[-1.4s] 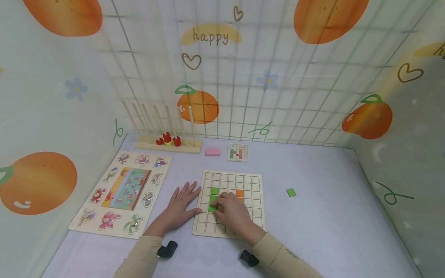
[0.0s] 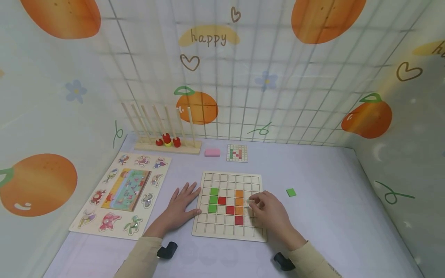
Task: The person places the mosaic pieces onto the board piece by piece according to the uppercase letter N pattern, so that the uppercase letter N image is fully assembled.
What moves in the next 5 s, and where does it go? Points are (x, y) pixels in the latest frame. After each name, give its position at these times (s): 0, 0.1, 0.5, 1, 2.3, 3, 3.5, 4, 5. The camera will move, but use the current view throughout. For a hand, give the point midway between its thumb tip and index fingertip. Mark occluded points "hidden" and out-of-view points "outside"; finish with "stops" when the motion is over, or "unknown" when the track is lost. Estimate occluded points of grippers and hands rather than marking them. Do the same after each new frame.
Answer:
green square mosaic tile: (291, 192) (291, 192) (293, 192) (294, 191) (275, 197) (259, 202) (240, 206) (223, 213) (210, 218)
right hand: (249, 202) (254, 200) (276, 193) (289, 190) (274, 197) (258, 199) (240, 205) (222, 211) (210, 217)

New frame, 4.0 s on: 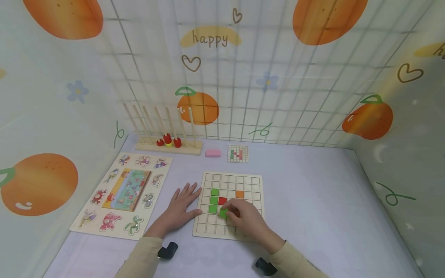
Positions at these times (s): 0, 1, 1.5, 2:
green square mosaic tile: (223, 213) (211, 219) stops
right hand: (223, 212) (211, 218) (211, 219) (216, 214)

